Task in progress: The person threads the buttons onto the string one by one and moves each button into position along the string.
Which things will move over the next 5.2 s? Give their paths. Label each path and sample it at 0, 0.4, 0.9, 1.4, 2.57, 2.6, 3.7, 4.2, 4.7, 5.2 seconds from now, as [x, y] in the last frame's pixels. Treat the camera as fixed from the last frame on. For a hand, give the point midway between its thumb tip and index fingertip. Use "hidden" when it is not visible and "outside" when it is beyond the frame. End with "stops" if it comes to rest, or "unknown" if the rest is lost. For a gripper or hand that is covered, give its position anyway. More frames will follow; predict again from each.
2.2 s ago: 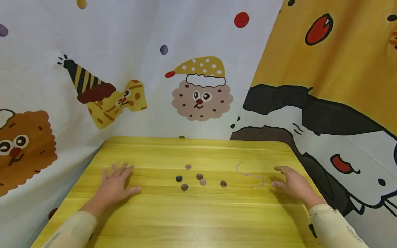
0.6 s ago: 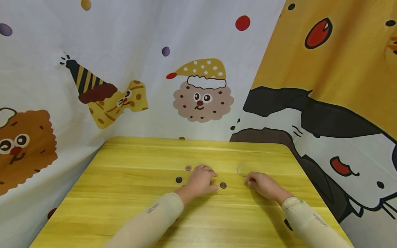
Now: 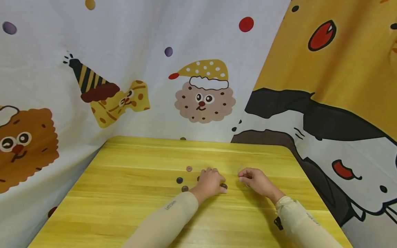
thin pale string: [239, 176] [239, 176] [238, 176] [226, 167] [219, 173] [219, 173] [216, 173] hidden hidden hidden
brown button: [225, 186] [224, 186] [221, 182] [207, 159] [212, 163] [212, 163] [215, 168] [213, 173] stops
left hand: [228, 188] [228, 190] [223, 183] [206, 159] [211, 162] [211, 163] [214, 170] [213, 169] [213, 171] [213, 167]
right hand: [240, 178] [240, 179] [238, 176] [224, 161] [218, 164] [218, 164] [215, 171] [214, 174] stops

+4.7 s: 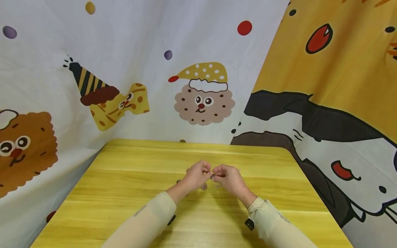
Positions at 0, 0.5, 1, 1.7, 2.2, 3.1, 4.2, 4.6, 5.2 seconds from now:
thin pale string: hidden hidden [212, 170] [214, 170] [213, 171] [228, 174] [224, 180] [214, 176] [219, 182]
brown button: [213, 176] [214, 174] [217, 170] [217, 170] [219, 172] [251, 177] [251, 180] stops
left hand: [213, 173] [213, 169] [209, 163] [211, 168] [207, 167] [207, 170] [206, 173] [208, 173] [206, 181]
right hand: [213, 177] [212, 176] [216, 171] [216, 171] [218, 172] [251, 177] [230, 170] [206, 174] [213, 177]

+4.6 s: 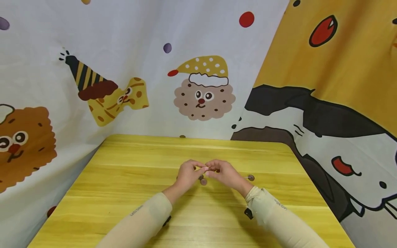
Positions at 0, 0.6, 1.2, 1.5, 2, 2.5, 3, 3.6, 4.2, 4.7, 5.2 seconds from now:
thin pale string: [214, 172] [219, 177] [220, 180] [220, 181] [220, 182] [224, 171] stops
pale pink button: [203, 182] [203, 182] [205, 181] [205, 181] [206, 183] [206, 166] [208, 166] stops
left hand: [208, 169] [206, 177] [208, 183] [208, 183] [209, 185] [206, 165] [208, 164] stops
right hand: [206, 170] [213, 173] [215, 175] [214, 176] [215, 175] [214, 168] stops

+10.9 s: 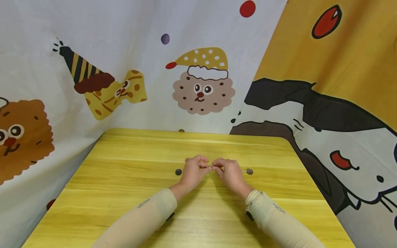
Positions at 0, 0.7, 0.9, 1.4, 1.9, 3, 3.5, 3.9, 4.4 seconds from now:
pale pink button: [212, 167] [211, 170] [212, 170] [213, 170] [214, 172] [239, 171] [245, 171] hidden hidden
left hand: [211, 165] [211, 164] [211, 164] [211, 164] [212, 166] [206, 158] [205, 158] [206, 161] [208, 162]
right hand: [213, 167] [212, 170] [212, 169] [211, 171] [211, 177] [238, 173] [244, 172] [244, 166] [219, 161]

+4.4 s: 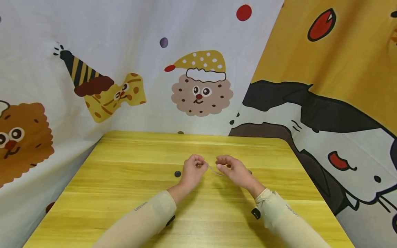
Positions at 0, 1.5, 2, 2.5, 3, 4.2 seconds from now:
right hand: [218, 162] [216, 170] stops

